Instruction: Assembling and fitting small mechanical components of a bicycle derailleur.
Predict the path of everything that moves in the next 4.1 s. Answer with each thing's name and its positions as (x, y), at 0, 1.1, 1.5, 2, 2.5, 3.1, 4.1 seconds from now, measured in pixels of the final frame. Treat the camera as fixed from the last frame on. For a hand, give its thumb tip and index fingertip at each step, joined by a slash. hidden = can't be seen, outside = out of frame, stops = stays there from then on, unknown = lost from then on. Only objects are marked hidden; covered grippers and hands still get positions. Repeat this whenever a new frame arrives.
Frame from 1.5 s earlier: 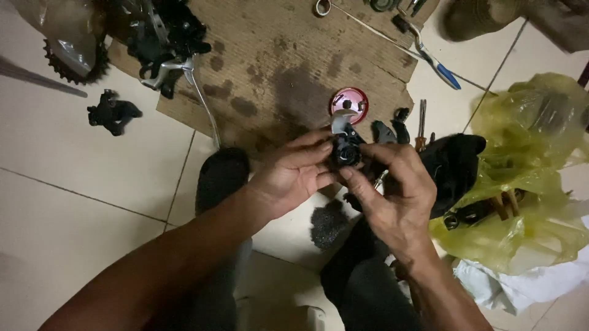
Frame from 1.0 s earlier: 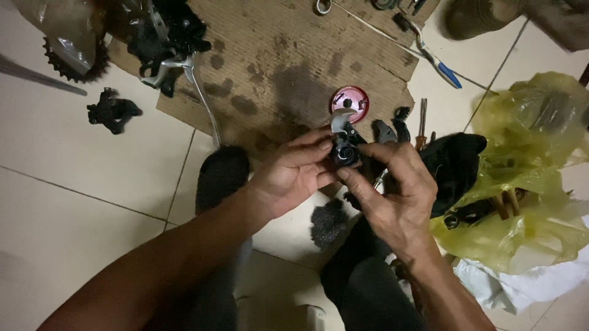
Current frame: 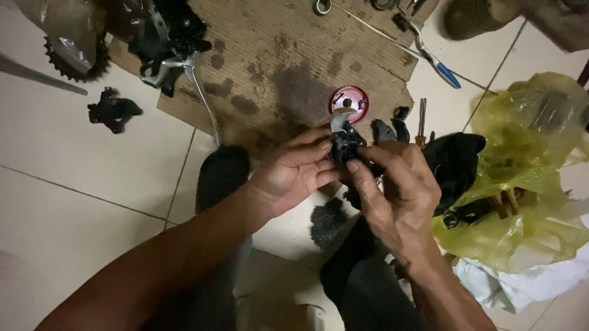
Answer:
black shifter mechanism with pale lever: (345, 143) (343, 141) (343, 140) (345, 141) (336, 138) (329, 136) (309, 135)
left hand: (331, 142)/(341, 128) (331, 145)/(334, 130) (335, 143)/(337, 126) (332, 145)/(339, 131) (325, 140)/(330, 131) (316, 138)/(327, 128) (299, 134)/(305, 133)
right hand: (350, 161)/(362, 147) (349, 156)/(357, 151) (355, 156)/(361, 148) (341, 162)/(367, 144) (368, 158)/(391, 143) (351, 157)/(364, 140) (354, 159)/(367, 154)

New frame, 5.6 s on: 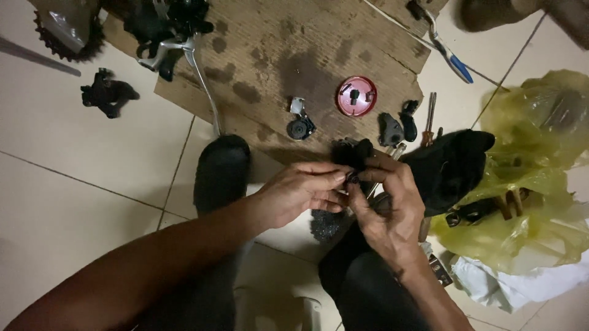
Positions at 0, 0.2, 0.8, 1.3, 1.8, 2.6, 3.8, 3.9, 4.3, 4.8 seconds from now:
round black cup-shaped housing: (342, 150) (342, 150) (342, 150) (342, 150) (342, 150) (329, 157) (333, 158) stops
small cylindrical metal bushing: (352, 177) (349, 173) (331, 163) (323, 159) (320, 158) hidden hidden hidden hidden hidden
left hand: (345, 176)/(353, 171) (344, 172)/(353, 163) (326, 159)/(337, 156) (318, 155)/(323, 163) (318, 155)/(320, 164) (317, 150)/(323, 159) (325, 145)/(325, 157) (326, 146)/(328, 157) (323, 145)/(328, 154) (323, 153)/(325, 155)
right hand: (350, 184)/(362, 174) (347, 180)/(357, 169) (345, 162)/(365, 140) (335, 162)/(352, 144) (336, 159)/(359, 151) (324, 171)/(337, 146) (331, 170)/(342, 150) (331, 170)/(343, 151) (330, 167)/(343, 148) (332, 171)/(343, 148)

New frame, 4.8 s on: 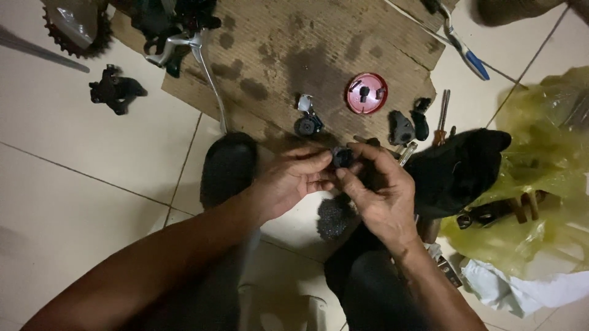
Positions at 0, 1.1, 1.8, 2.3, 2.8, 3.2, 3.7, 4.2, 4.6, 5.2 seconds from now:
round black cup-shaped housing: (343, 158) (367, 157) (354, 167) (347, 172) (341, 170) (339, 171) (344, 169) (345, 167) (345, 162) (349, 166)
small cylindrical metal bushing: hidden (334, 159) (331, 163) (338, 170) (339, 170) (340, 170) (342, 170) (343, 167) hidden hidden
left hand: (331, 152)/(332, 155) (326, 154)/(333, 159) (327, 158)/(329, 161) (335, 162)/(333, 164) (336, 163)/(338, 168) (329, 162)/(335, 172) (340, 164)/(340, 169) (338, 165)/(342, 165) (339, 164)/(342, 162) (343, 167)/(343, 168)
right hand: (339, 172)/(351, 148) (361, 173)/(378, 147) (347, 182)/(363, 156) (335, 183)/(351, 156) (330, 183)/(344, 158) (332, 182)/(346, 160) (339, 182)/(351, 158) (338, 180)/(353, 156) (344, 173)/(355, 165) (346, 171)/(355, 169)

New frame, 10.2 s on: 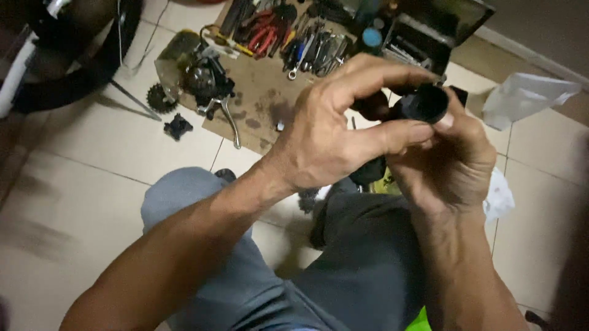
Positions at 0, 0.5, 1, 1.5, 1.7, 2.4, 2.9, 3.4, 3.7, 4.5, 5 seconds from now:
round black cup-shaped housing: (425, 103) (419, 104) (404, 116) (411, 118) (411, 118) (402, 108) (398, 102) (388, 100) (384, 100) (380, 102) (378, 100)
left hand: (419, 133)/(426, 79) (416, 127)/(415, 77) (392, 110)/(401, 115) (393, 149)/(408, 86) (399, 145)/(413, 91) (401, 135)/(407, 89) (388, 120)/(403, 89) (370, 110)/(377, 101) (366, 105)/(367, 102) stops
right hand: (433, 122)/(427, 111) (425, 122)/(424, 114) (419, 131)/(417, 125) (424, 132)/(425, 126) (426, 131)/(415, 114) (413, 128)/(416, 118) (399, 120)/(413, 113) (392, 123)/(409, 110) (385, 123)/(403, 106) (392, 123)/(400, 102) (395, 120)/(397, 105)

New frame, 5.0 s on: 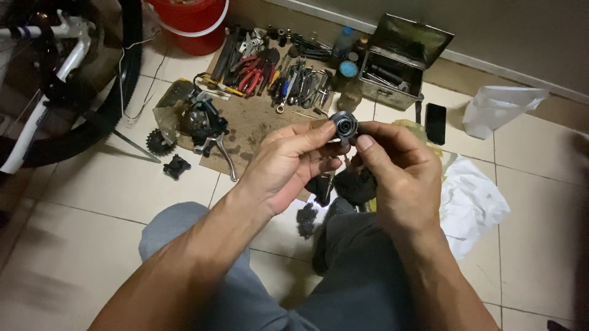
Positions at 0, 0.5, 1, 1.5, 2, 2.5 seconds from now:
round black cup-shaped housing: (344, 125) (345, 129) (348, 137) (351, 143) (345, 135) (355, 149)
small cylindrical metal bushing: (344, 126) (347, 129) (351, 139) (353, 144) hidden hidden
left hand: (332, 130)/(339, 127) (335, 134)/(339, 132) (340, 141)/(344, 139) (342, 144)/(350, 141) (341, 138)/(347, 144) (350, 158)/(351, 154)
right hand: (361, 141)/(361, 128) (357, 144)/(359, 129) (359, 147)/(359, 135) (367, 147)/(361, 139) (353, 151)/(360, 136) (357, 159)/(368, 155)

